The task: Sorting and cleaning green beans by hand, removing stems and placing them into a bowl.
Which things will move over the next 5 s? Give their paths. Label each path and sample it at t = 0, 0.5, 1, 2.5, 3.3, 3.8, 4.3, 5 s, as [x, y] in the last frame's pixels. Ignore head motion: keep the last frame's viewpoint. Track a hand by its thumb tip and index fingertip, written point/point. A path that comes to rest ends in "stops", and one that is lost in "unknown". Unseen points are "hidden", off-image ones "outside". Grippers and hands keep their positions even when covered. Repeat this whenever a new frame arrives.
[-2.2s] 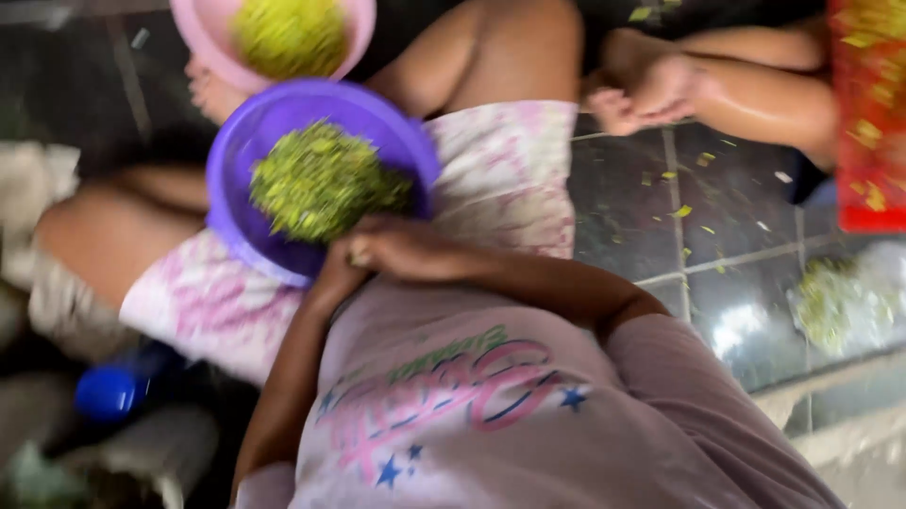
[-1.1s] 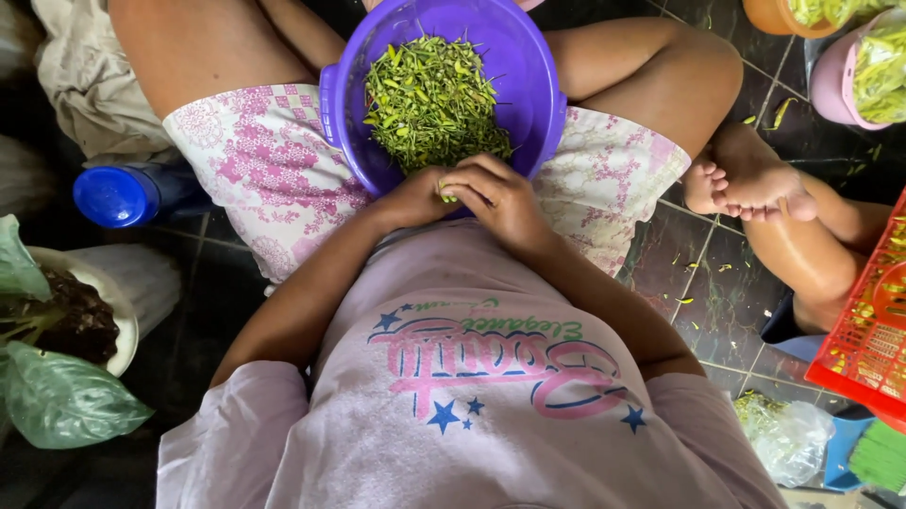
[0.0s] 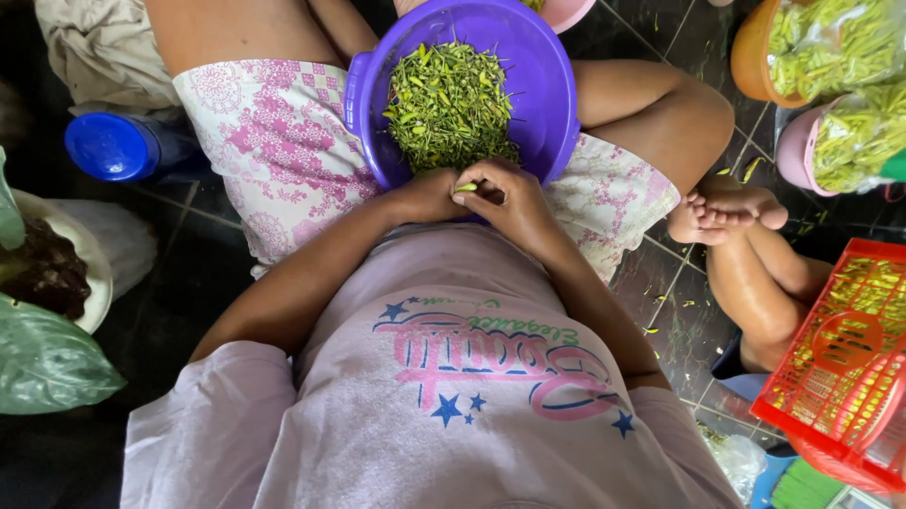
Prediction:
small bunch of green beans: [466, 188] [538, 63] hidden hidden hidden hidden hidden hidden
right hand: [458, 194]/[461, 179] [547, 66]/[548, 46] [400, 123]/[388, 97] [519, 146]/[526, 117] [450, 119]/[430, 112] [494, 146]/[488, 134] [527, 120]/[512, 101] [477, 191]/[471, 172]

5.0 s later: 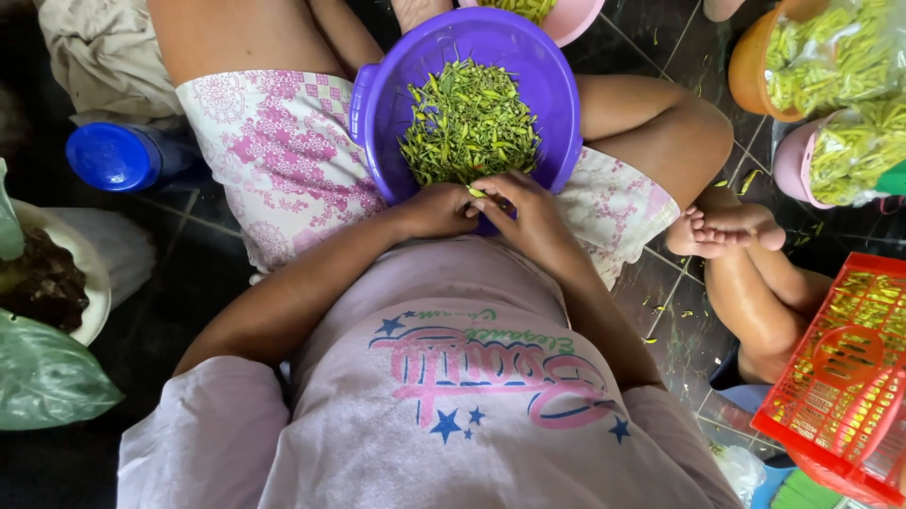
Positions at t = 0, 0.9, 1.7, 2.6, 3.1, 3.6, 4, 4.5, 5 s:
left hand: [478, 222]/[460, 220] [478, 220]/[457, 220] [472, 225]/[452, 219] [473, 221]/[454, 210] [474, 220]/[455, 209] [467, 215]/[456, 210] [471, 211]/[454, 202] [464, 205]/[444, 200] [468, 206]/[444, 199]
right hand: [481, 203]/[474, 184] [474, 196]/[477, 190] [497, 191]/[495, 187] [528, 123]/[514, 120] [499, 108]/[505, 92] [622, 60]/[643, 20] [504, 151]/[504, 145] [481, 183]/[481, 173] [475, 185]/[483, 185]

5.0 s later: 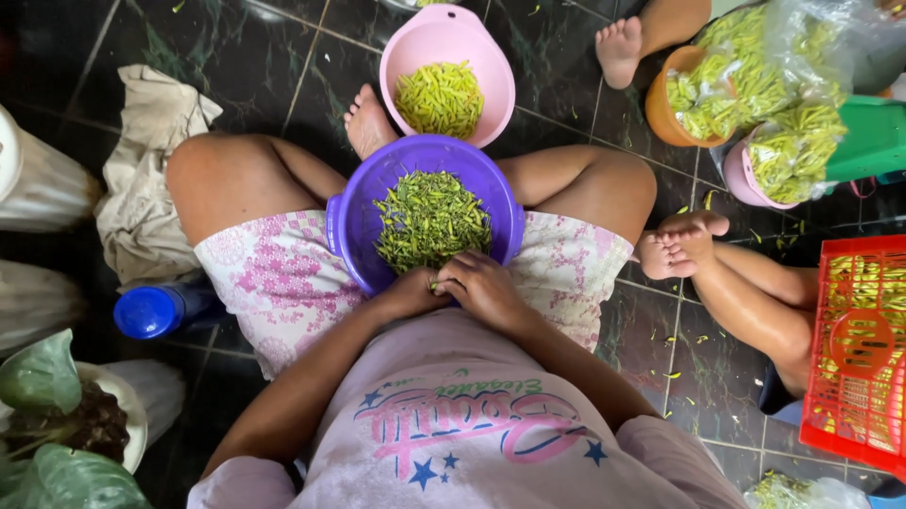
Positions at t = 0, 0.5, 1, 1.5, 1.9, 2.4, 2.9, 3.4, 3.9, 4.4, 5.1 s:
small green bean: hidden hidden hidden hidden hidden hidden hidden hidden [450, 281] [447, 295] [436, 269]
right hand: [439, 284]/[445, 282] [440, 280]/[446, 286] [442, 280]/[441, 281] [451, 251]/[445, 237] [440, 292]/[441, 289] [438, 293]/[435, 289] [479, 211]/[465, 201] [468, 248]/[460, 233] [461, 278]/[447, 273] [450, 295]/[452, 287] [452, 258]/[452, 257]

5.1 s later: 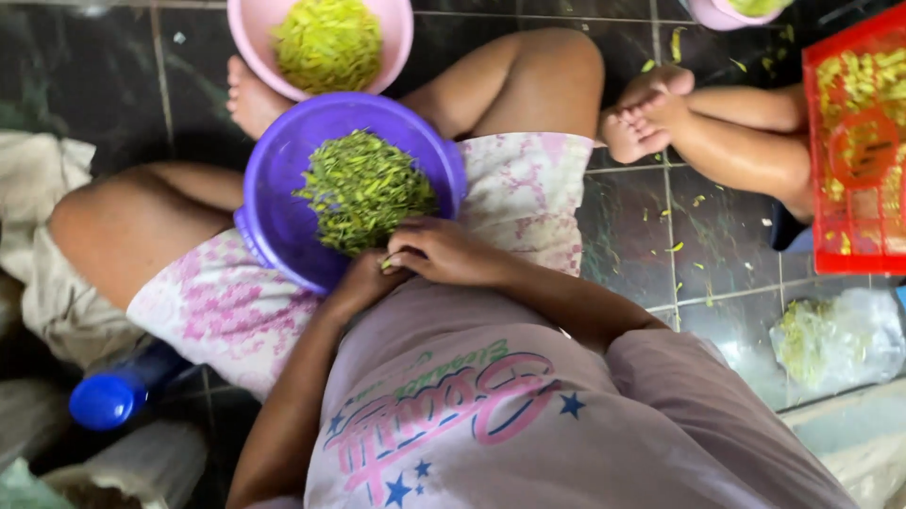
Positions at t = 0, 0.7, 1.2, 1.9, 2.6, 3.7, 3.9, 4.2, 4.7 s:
left hand: [406, 278]/[396, 278] [406, 276]/[406, 264] [420, 291]/[396, 295] [434, 301]/[409, 304] [432, 308]/[412, 316] [438, 309]/[417, 314] [439, 306]/[415, 313] [435, 307]/[419, 316] [433, 306]/[412, 317]
right hand: [396, 260]/[396, 256] [388, 268]/[382, 265] [399, 158]/[386, 140] [390, 227]/[377, 219] [418, 210]/[399, 189] [416, 301]/[409, 298] [412, 305]/[413, 299] [408, 321]/[411, 318] [416, 247]/[407, 241]

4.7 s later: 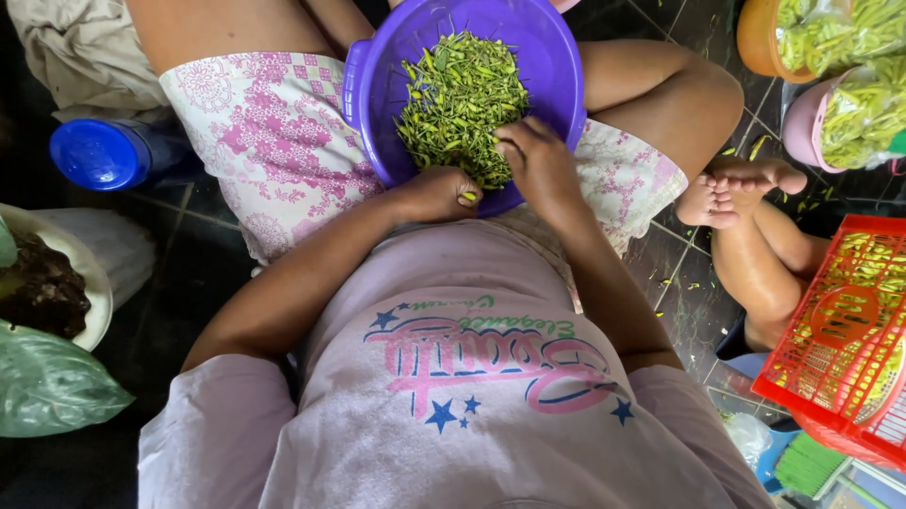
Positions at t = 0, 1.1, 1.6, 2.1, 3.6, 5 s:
right hand: [501, 143]/[497, 131] [468, 181]/[469, 183] [511, 139]/[520, 97] [461, 140]/[459, 141] [469, 122]/[471, 109] [468, 192]/[466, 182]

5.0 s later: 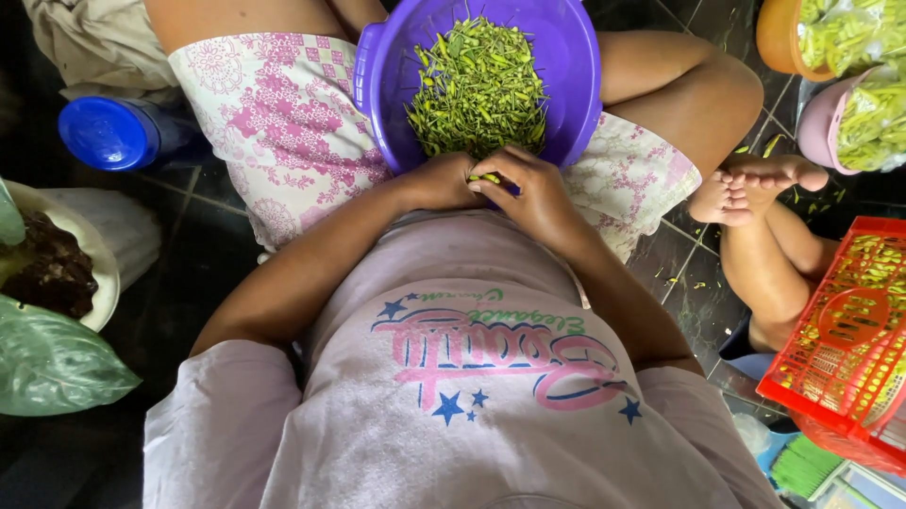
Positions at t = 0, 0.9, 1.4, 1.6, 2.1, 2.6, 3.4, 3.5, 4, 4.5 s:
small green bean: hidden hidden hidden hidden hidden [505, 136] [484, 173] [481, 175] hidden hidden
right hand: [476, 184]/[475, 173] outside [507, 139]/[522, 93] [474, 148]/[488, 93] [521, 92]/[527, 61] [514, 143]/[506, 122] [496, 171]/[502, 152] [511, 159]/[517, 148] [495, 172]/[495, 169] [493, 174]/[494, 172]

